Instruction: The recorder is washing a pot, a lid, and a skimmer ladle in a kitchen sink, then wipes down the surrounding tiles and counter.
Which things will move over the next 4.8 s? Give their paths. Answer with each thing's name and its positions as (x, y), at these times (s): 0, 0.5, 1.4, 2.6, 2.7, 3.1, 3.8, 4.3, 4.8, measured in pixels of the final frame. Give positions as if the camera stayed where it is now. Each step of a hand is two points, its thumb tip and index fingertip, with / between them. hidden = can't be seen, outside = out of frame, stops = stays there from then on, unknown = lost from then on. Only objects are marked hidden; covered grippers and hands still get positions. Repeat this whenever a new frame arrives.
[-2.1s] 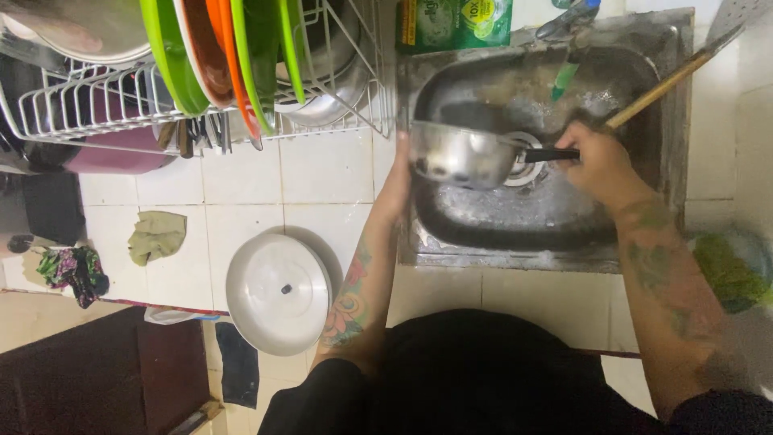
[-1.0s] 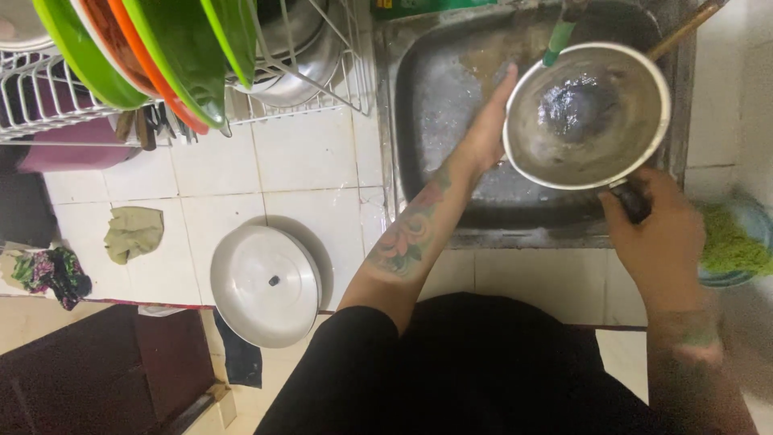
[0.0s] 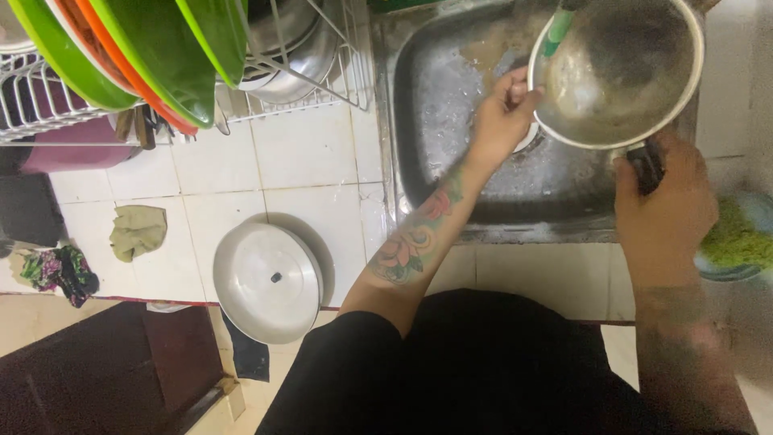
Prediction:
steel saucepan with black handle: (616, 70) (531, 129) (502, 100) (482, 124) (484, 124) (447, 128) (496, 119) (502, 101) (465, 125)
left hand: (540, 93)/(537, 71) (540, 68)/(541, 40) (486, 43)/(463, 51) (449, 136)/(427, 119) (450, 141)/(428, 119) (447, 178)/(405, 134) (461, 154)/(446, 142) (466, 144)/(456, 113) (424, 158)/(418, 122)
right hand: (621, 169)/(658, 146) (570, 191)/(590, 169) (569, 119)/(577, 91) (533, 62)/(530, 49) (530, 75)/(523, 67) (523, 111)/(521, 99) (551, 107)/(554, 82) (565, 92)/(573, 51) (510, 163)/(490, 151)

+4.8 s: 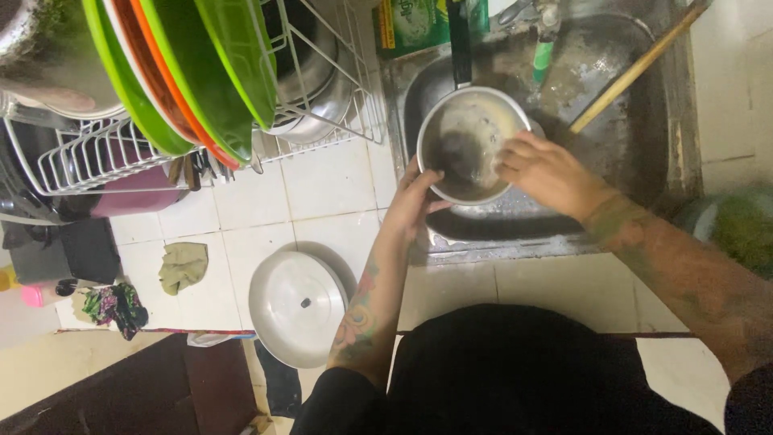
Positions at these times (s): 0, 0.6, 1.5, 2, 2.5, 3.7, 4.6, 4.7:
steel saucepan with black handle: (473, 145) (483, 118) (531, 114) (505, 103) (534, 110) (454, 64) (456, 81) (446, 82)
left hand: (437, 177)/(430, 146) (441, 151)/(438, 138) (464, 124)/(484, 125) (439, 120)/(487, 139) (415, 121)/(445, 127) (444, 91)/(418, 90) (432, 90)/(448, 94) (421, 92)/(437, 96)
right hand: (519, 177)/(499, 167) (489, 187)/(474, 173) (514, 109)/(506, 96) (486, 142)/(490, 139) (585, 60)/(573, 65) (617, 62)/(607, 52) (643, 86)/(642, 69) (634, 87)/(636, 70)

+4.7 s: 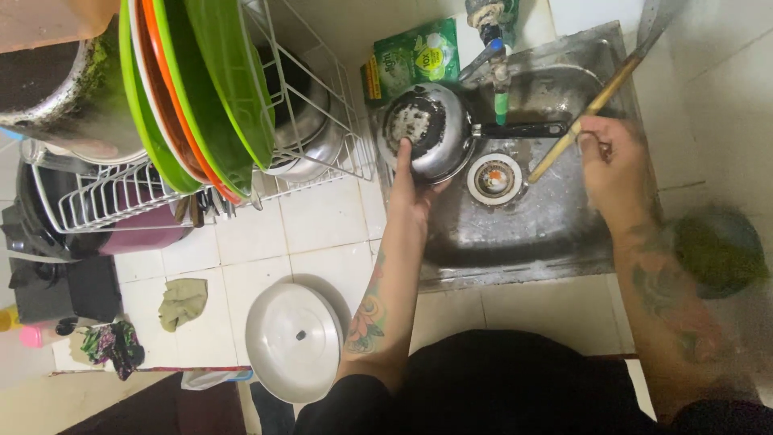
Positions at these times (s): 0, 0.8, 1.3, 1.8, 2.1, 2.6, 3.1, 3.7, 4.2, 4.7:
steel saucepan with black handle: (428, 133) (430, 204) (452, 180) (416, 203) (406, 225) (441, 154) outside outside outside hidden
left hand: (405, 142)/(421, 145) (362, 215)/(413, 208) (419, 191)/(414, 182) (369, 213)/(370, 206) (342, 233)/(354, 215) (323, 304)/(336, 278) (355, 357)/(364, 332) (373, 377)/(373, 359) (341, 387)/(341, 369) (346, 360)/(335, 343)
right hand: (584, 136)/(584, 123) (525, 157)/(522, 142) (547, 131)/(542, 114) (501, 157)/(495, 138) (481, 219)/(475, 195) (540, 224)/(560, 200) (309, 68)/(316, 35) (122, 24)/outside (133, 57)/(138, 19) (287, 270)/(277, 248)

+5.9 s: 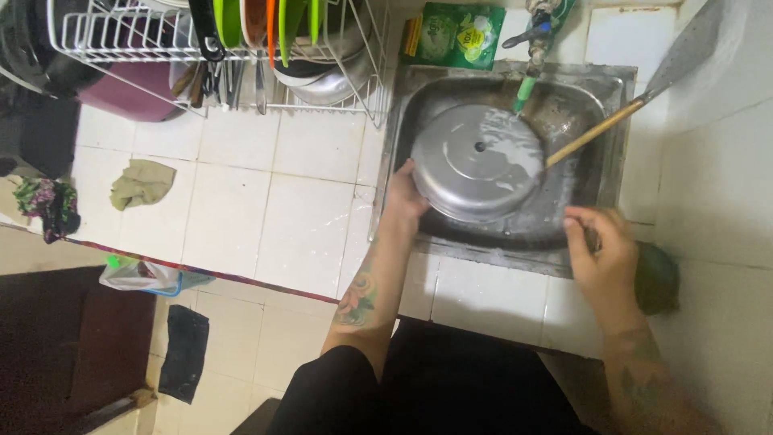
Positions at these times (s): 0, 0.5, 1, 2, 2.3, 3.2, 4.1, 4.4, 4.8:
round aluminium lid: (478, 161) (532, 169) (524, 161) (496, 162) (488, 148) (480, 143) (539, 183) (551, 170) (507, 175)
left hand: (413, 159)/(433, 151) (471, 134)/(487, 144) (465, 118)/(477, 136) (493, 110)/(475, 97) (450, 99)/(446, 123) (403, 149)/(430, 143) (458, 162)/(472, 172) (489, 142)/(480, 139) (478, 122)/(459, 133)
right hand: (566, 225)/(565, 215) (600, 156)/(605, 150) (601, 148)/(609, 138) (542, 109)/(538, 130) (554, 112)/(554, 115) (550, 146)/(546, 139) (615, 180)/(622, 158) (634, 162)/(636, 138) (572, 135)/(565, 123)

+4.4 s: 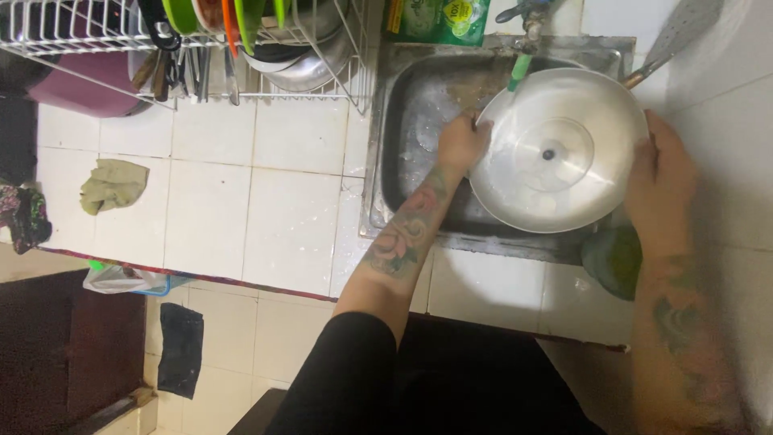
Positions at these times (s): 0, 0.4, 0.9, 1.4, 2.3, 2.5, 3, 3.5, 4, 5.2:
round aluminium lid: (557, 151) (510, 158) (474, 148) (514, 116) (455, 118) (455, 126) (435, 136) (451, 95) outside outside
left hand: (489, 124)/(479, 121) (479, 103)/(457, 116) (427, 124)/(422, 128) (452, 140)/(448, 125) (421, 170)/(415, 149) (421, 179)/(416, 156) (401, 189)/(399, 175) (395, 151)/(393, 139) (164, 42)/outside outside
right hand: (649, 142)/(650, 116) (579, 114)/(571, 101) (515, 95)/(510, 86) (582, 90)/(588, 71) (555, 170)/(558, 157) (548, 183)/(549, 171) (531, 201)/(532, 188) (485, 202)/(484, 186) (506, 216)/(504, 198) (540, 126)/(573, 112)

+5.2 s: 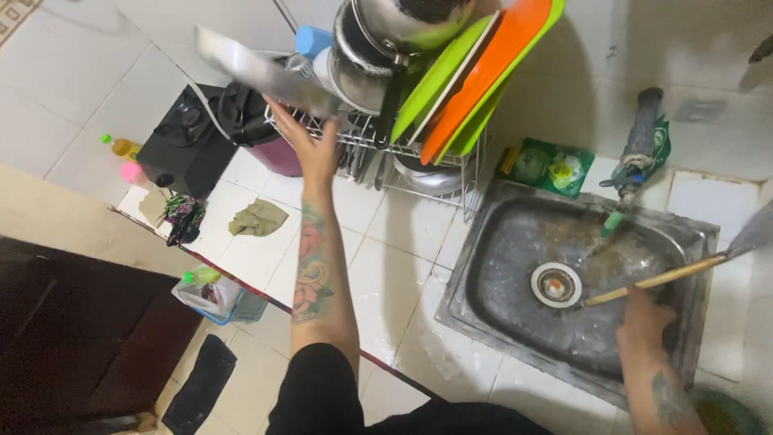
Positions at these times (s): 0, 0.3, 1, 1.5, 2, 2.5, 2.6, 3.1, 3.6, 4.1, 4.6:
round aluminium lid: (266, 73) (299, 43) (333, 74) hidden hidden hidden hidden hidden hidden hidden hidden
skimmer ladle with wooden handle: (722, 257) (710, 256) (676, 256) (612, 250) (609, 268) (632, 238) (629, 235) (599, 240) (610, 259) (662, 267) (621, 254)
left hand: (337, 120)/(267, 96) (325, 64)/(287, 39) (300, 91)/(294, 72) (496, 244)/(501, 244) (537, 239)/(537, 241) (563, 238)/(567, 237) (562, 237)/(565, 232) (532, 250)/(533, 248) (537, 244)/(557, 277) (588, 250)/(597, 261) (554, 247)/(556, 258)
right hand: (626, 285)/(658, 282) (623, 300)/(625, 278) (644, 326)/(647, 324) (622, 328)/(619, 323) (623, 358)/(623, 351) (633, 325)/(633, 320) (632, 318)/(630, 313) (612, 313)/(602, 314) (647, 343)/(649, 321) (696, 361)/(708, 347) (650, 349)/(652, 335)

